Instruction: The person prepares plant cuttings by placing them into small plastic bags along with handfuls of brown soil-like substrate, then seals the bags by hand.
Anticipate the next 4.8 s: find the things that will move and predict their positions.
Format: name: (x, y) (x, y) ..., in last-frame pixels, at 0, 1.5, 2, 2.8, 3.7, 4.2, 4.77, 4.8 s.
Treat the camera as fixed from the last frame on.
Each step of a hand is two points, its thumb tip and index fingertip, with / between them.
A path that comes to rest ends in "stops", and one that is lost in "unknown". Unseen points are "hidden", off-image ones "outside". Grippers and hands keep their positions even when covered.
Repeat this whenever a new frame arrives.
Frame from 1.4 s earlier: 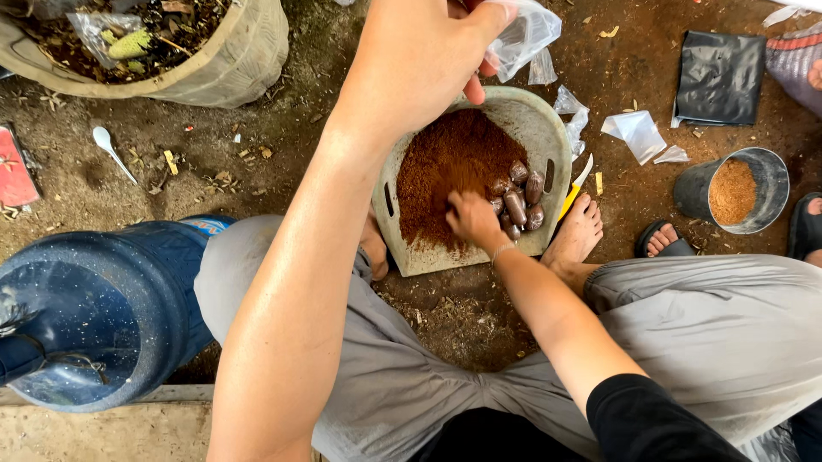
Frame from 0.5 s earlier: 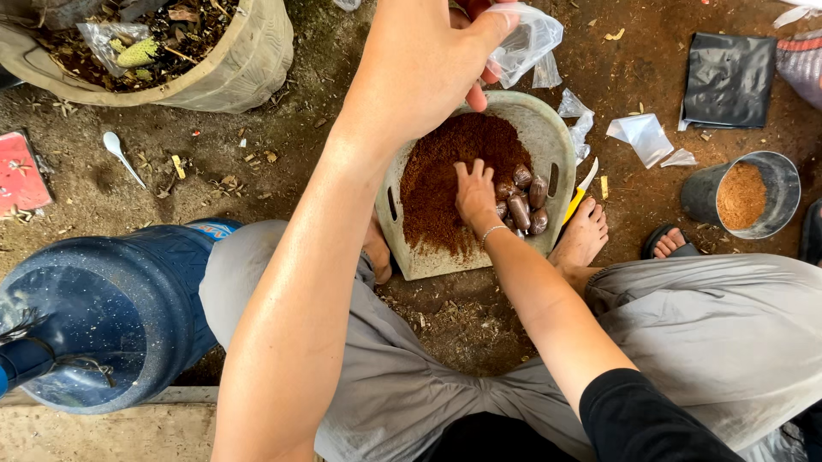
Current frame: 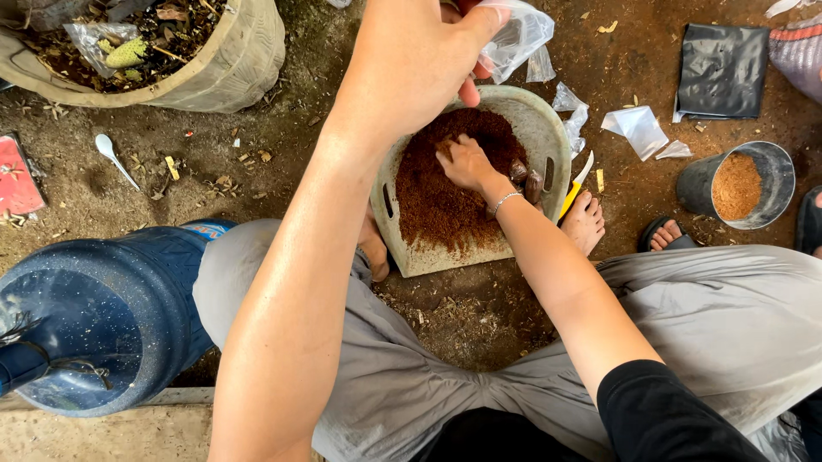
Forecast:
small clear plastic bag: (518, 36) (525, 38) (523, 39) (531, 37) stops
brown soil-like substrate: (447, 182) (445, 175) (459, 161) (454, 166) (455, 160) (446, 179) (457, 162) (459, 158)
left hand: (502, 4)/(496, 9) (505, 9)/(502, 4) (503, 9)/(501, 2) (514, 9)/outside stops
right hand: (441, 157)/(449, 151) (454, 173)/(457, 167) (413, 200)/(423, 165) (436, 250)/(440, 238) (422, 205)/(419, 180) (446, 153)/(452, 151) (425, 204)/(418, 199) (427, 191)/(421, 186)

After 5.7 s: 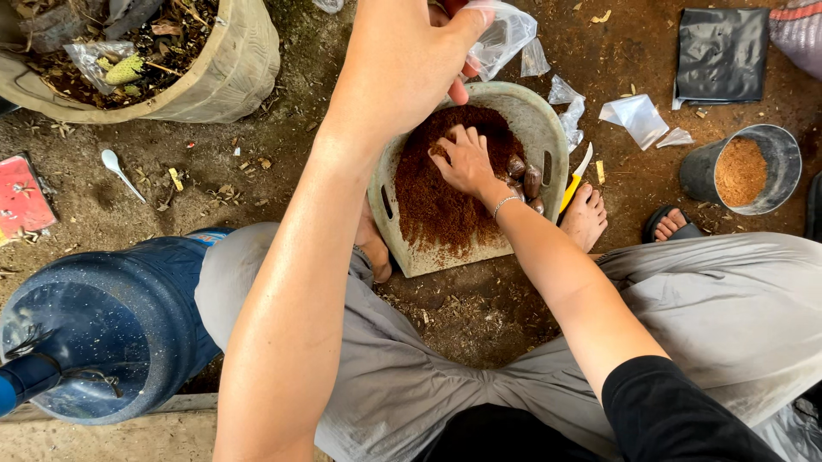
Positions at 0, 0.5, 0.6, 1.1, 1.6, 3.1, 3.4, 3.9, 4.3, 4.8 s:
brown soil-like substrate: (443, 182) (451, 170) (452, 165) (453, 155) (441, 180) (448, 161) (439, 171) (455, 155) stops
right hand: (435, 157)/(441, 143) (451, 265)/(467, 266) (442, 239)/(460, 247) (426, 197)/(429, 164) (439, 144)/(449, 143) (444, 199)/(453, 193) (446, 157)/(461, 132) (438, 188)/(426, 162) (429, 179)/(438, 172) (418, 209)/(426, 193)

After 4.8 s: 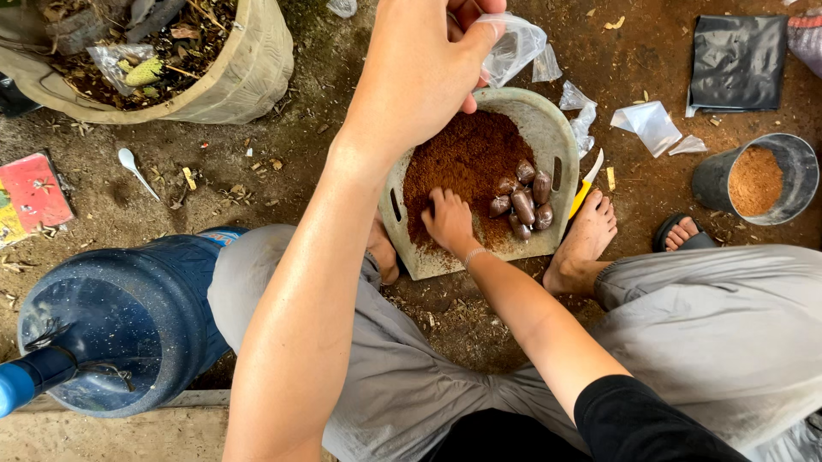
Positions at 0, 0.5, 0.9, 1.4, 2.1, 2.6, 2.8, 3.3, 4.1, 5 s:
small clear plastic bag: (514, 46) (508, 45) (510, 50) (506, 44) (520, 88) (527, 110) (527, 105) (538, 100) (536, 109) (547, 98)
brown soil-like substrate: (462, 164) (459, 158) (459, 158) (455, 183) (496, 205) (502, 212) (502, 204) (511, 205) stops
left hand: (497, 22)/(491, 17) (486, 23)/(481, 18) (495, 24)/(490, 18) (498, 8)/(484, 14) (509, 61)/(506, 45) (530, 58)/(526, 55) (525, 64)/(522, 65) (522, 61)/(524, 49) (532, 80)/(534, 67) (530, 89)/(531, 69)
right hand: (427, 213)/(435, 197) (451, 188)/(450, 175) (438, 200)/(442, 178) (458, 170)/(455, 156) (562, 97)/(558, 59) (565, 75)/(561, 33) (570, 77)/(565, 37) (589, 60)/(598, 17) (568, 85)/(574, 72) (568, 74)/(577, 59)

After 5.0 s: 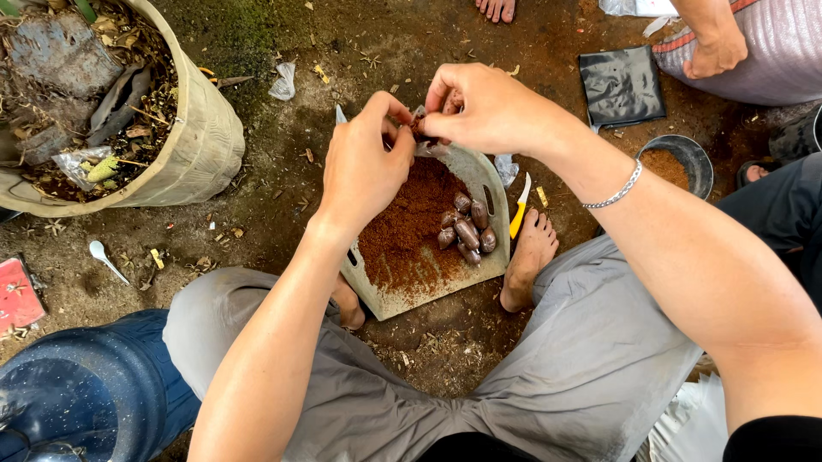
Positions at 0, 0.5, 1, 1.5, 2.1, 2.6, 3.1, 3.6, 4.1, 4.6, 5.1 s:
small clear plastic bag: (424, 139) (415, 139) (413, 169) (422, 145) (428, 143) (411, 143) (422, 146) (413, 148) (416, 140) (420, 159) (403, 165)
left hand: (406, 133)/(404, 119) (396, 126)/(390, 113) (391, 131)/(378, 121) (402, 127)/(401, 131) (416, 131)/(412, 138) (397, 127)/(386, 135) (398, 135)/(389, 136) (396, 124)/(398, 124) (408, 126)/(406, 132) (409, 153)/(398, 138) (382, 143)/(380, 140)
right hand: (435, 120)/(442, 110) (423, 115)/(437, 118) (427, 147)/(435, 140) (440, 123)/(446, 119) (417, 139)/(426, 125) (424, 128)/(410, 125) (420, 124)/(418, 117) (412, 129)/(415, 119) (420, 133)/(425, 121) (431, 141)/(427, 131) (408, 144)/(417, 117)

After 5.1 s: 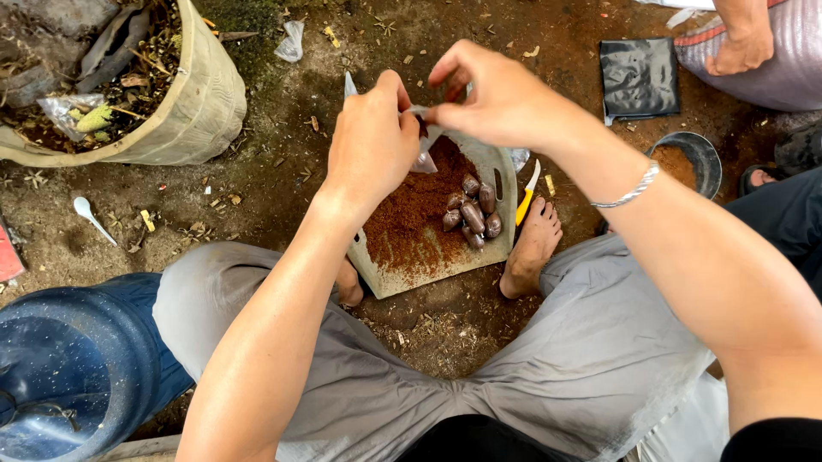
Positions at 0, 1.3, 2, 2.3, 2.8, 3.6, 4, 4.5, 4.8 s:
small clear plastic bag: (425, 139) (381, 110) (410, 103) (444, 127) (443, 120) stops
left hand: (405, 112)/(403, 109) (363, 92)/(361, 98) (398, 82)/(394, 79) (430, 88)/(430, 86) (424, 92)/(429, 78) (428, 93)/(433, 75) (429, 121)/(422, 106) (426, 106)/(424, 99) (436, 111)/(434, 106)
right hand: (433, 116)/(444, 88) (415, 204)/(407, 190) (469, 101)/(460, 82) (450, 113)/(437, 80) (463, 77)/(454, 48) (458, 102)/(450, 89) (471, 107)/(470, 95) (462, 114)/(458, 97) (453, 112)/(452, 94)

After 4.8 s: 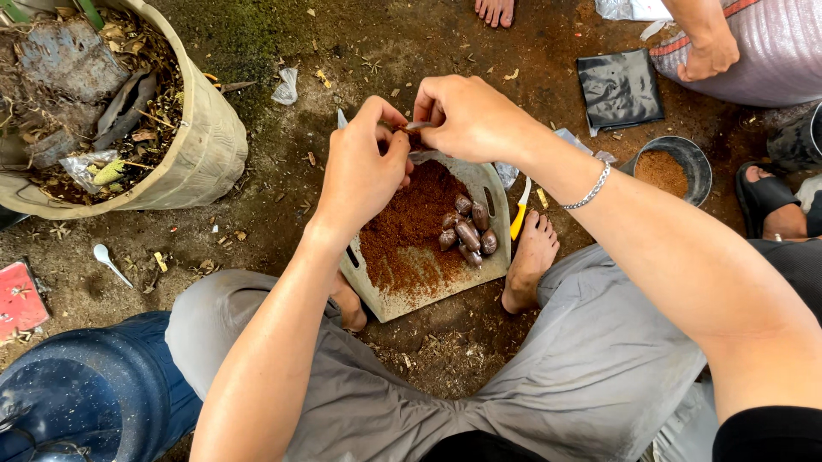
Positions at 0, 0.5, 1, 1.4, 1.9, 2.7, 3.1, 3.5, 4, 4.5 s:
small clear plastic bag: (417, 144) (409, 154) (415, 150) (408, 155) (413, 170) (412, 164) (403, 168) (392, 163) (370, 151) (364, 144)
brown soil-like substrate: (407, 222) (407, 222) (407, 222) (407, 222) (407, 222) (407, 222) (407, 222) (407, 222) (434, 228) (428, 231)
left hand: (405, 136)/(403, 132) (398, 131)/(398, 127) (391, 135)/(383, 134) (398, 133)/(396, 133) (408, 151)/(412, 149) (389, 153)/(388, 146) (386, 161)/(381, 142) (375, 148)/(366, 156) (349, 137)/(341, 140) (344, 133)/(333, 137)
right hand: (423, 135)/(422, 119) (416, 134)/(419, 121) (420, 133)/(421, 125) (408, 146)/(414, 128) (418, 169)/(407, 145) (419, 142)/(407, 145) (417, 154)/(423, 170) (427, 170)/(443, 181) (389, 283)/(397, 287) (435, 325)/(445, 329)

